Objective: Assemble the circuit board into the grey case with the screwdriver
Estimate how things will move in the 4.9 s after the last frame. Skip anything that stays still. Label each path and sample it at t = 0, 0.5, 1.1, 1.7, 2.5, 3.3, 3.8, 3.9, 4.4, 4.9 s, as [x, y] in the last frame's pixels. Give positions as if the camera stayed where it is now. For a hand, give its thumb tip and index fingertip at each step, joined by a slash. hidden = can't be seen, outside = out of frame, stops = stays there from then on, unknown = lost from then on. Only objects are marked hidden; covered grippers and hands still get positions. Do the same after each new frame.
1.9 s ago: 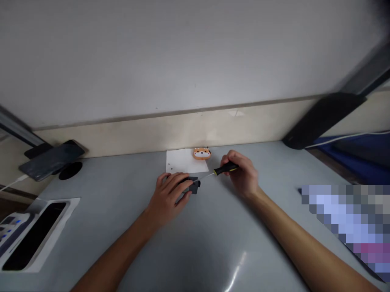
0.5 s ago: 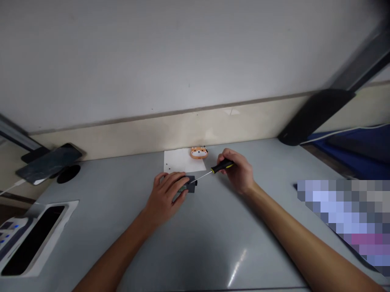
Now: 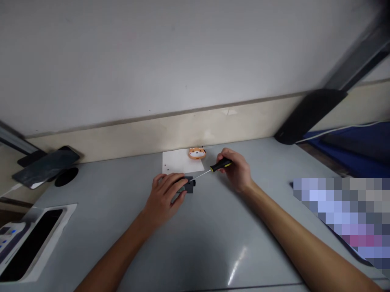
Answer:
black and yellow screwdriver: [217, 166] [217, 167] [211, 160] [195, 165] [206, 159] [210, 166] [202, 171] [202, 171] [199, 173] [199, 174]
grey vented case: [182, 185] [181, 185] [184, 186] [184, 185] [188, 191] stops
small black screw: [167, 170] [167, 170] [167, 170] [170, 166] [179, 160] [180, 178] [173, 182] stops
left hand: [182, 189]/[189, 182] [182, 190]/[189, 183] [184, 192]/[194, 186] [174, 187]/[174, 183] [184, 215]/[185, 183] [172, 182]/[172, 196] [165, 181]/[174, 181] [165, 182]/[173, 182] [165, 185]/[172, 183] [163, 186]/[171, 183]
right hand: [223, 153]/[223, 160] [224, 152]/[224, 160] [220, 149]/[216, 156] [201, 157]/[197, 163] [214, 151]/[207, 156] [217, 152]/[214, 159] [208, 157]/[205, 166] [208, 157]/[205, 166] [206, 159]/[204, 168] [206, 158]/[203, 168]

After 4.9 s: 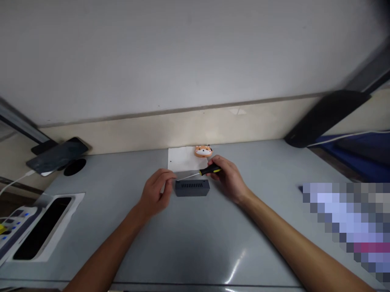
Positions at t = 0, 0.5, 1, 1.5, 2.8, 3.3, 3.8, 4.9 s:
black and yellow screwdriver: [206, 171] [207, 170] [211, 167] [209, 170] [192, 164] [224, 158] [220, 166] [221, 166]
grey vented case: [192, 187] [192, 187] [192, 187] [192, 187] [191, 188] [181, 186] stops
small black screw: [171, 161] [171, 161] [171, 161] [171, 161] [171, 161] [193, 162] [192, 178] hidden
left hand: [170, 181]/[178, 179] [174, 186]/[182, 184] [171, 180]/[179, 182] [172, 181]/[179, 181] [180, 190]/[188, 184] [172, 186]/[179, 181] [180, 186]/[189, 176] [181, 187]/[191, 178]
right hand: [214, 156]/[210, 166] [215, 155]/[213, 165] [218, 154]/[216, 163] [217, 155]/[214, 165] [197, 164]/[193, 162] [234, 150]/[231, 155] [228, 157]/[226, 162] [230, 157]/[227, 161]

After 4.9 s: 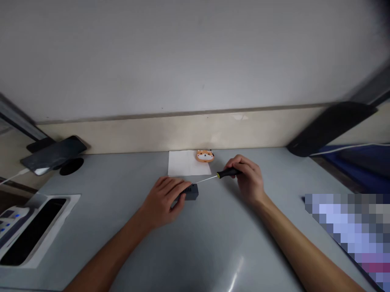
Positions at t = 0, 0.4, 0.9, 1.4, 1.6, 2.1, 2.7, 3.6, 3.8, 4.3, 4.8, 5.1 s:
black and yellow screwdriver: [224, 174] [223, 174] [224, 173] [226, 161] [221, 161] [236, 161] [225, 201] [205, 203] [214, 193] [220, 180] [223, 175] [228, 172]
grey vented case: [183, 192] [185, 193] [186, 194] [194, 200] [192, 202] [193, 199] [195, 196] [194, 196] [196, 198] [199, 201] [207, 207] [207, 207]
left hand: [183, 193]/[193, 185] [184, 194]/[193, 185] [183, 195]/[196, 187] [190, 202]/[206, 193] [187, 202]/[202, 192] [176, 192]/[184, 183] [180, 185]/[186, 181] [180, 185]/[187, 180] [185, 195]/[191, 189] [186, 193]/[191, 193] [176, 178]/[177, 178] [175, 167]/[176, 167]
right hand: [234, 164]/[230, 169] [232, 164]/[229, 169] [232, 163]/[229, 169] [235, 155]/[235, 159] [231, 155]/[230, 155] [254, 146]/[244, 156] [225, 189]/[232, 203] [211, 193]/[208, 201] [227, 177]/[219, 187] [234, 164]/[225, 175] [236, 159]/[227, 170] [241, 157]/[231, 167]

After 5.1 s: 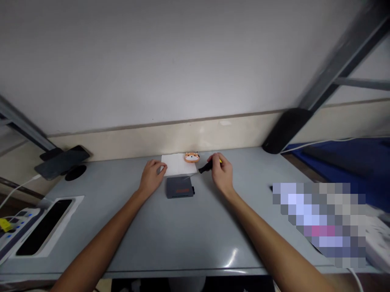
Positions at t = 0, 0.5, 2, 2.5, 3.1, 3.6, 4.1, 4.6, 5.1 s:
black and yellow screwdriver: [205, 168] [207, 168] [204, 170] [199, 170] [185, 174] [184, 174] [187, 172] [208, 182] [206, 187]
grey vented case: [180, 187] [180, 187] [180, 187] [180, 187] [180, 187] [180, 187] [180, 187] [166, 193] [177, 188]
left hand: [166, 168]/[167, 168] [167, 169]/[169, 168] [169, 180]/[172, 180] [170, 180]/[173, 180] [164, 171]/[166, 172] [167, 172]/[169, 172] [163, 169]/[166, 169] [168, 203]/[179, 187] [182, 203]/[181, 186]
right hand: [214, 155]/[208, 164] [215, 154]/[210, 163] [210, 160]/[208, 166] [202, 163]/[201, 168] [187, 179]/[184, 174] [187, 178]/[184, 174] [191, 175]/[187, 172] [211, 163]/[209, 178] [203, 169]/[208, 185]

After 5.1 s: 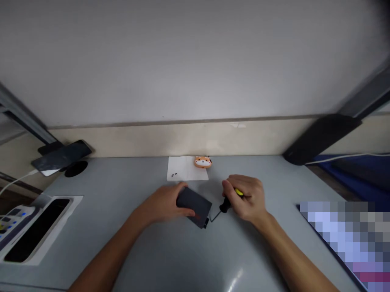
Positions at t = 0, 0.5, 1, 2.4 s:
black and yellow screwdriver: [226, 204] [227, 202] [238, 191] [225, 188]
grey vented case: [194, 207] [196, 204] [201, 201] [203, 195]
left hand: [193, 216]/[191, 195] [191, 223]/[193, 194] [196, 224]/[195, 192] [179, 212]/[188, 183]
right hand: [224, 182]/[228, 201] [227, 182]/[229, 201] [253, 171]/[241, 187] [231, 169]/[225, 185]

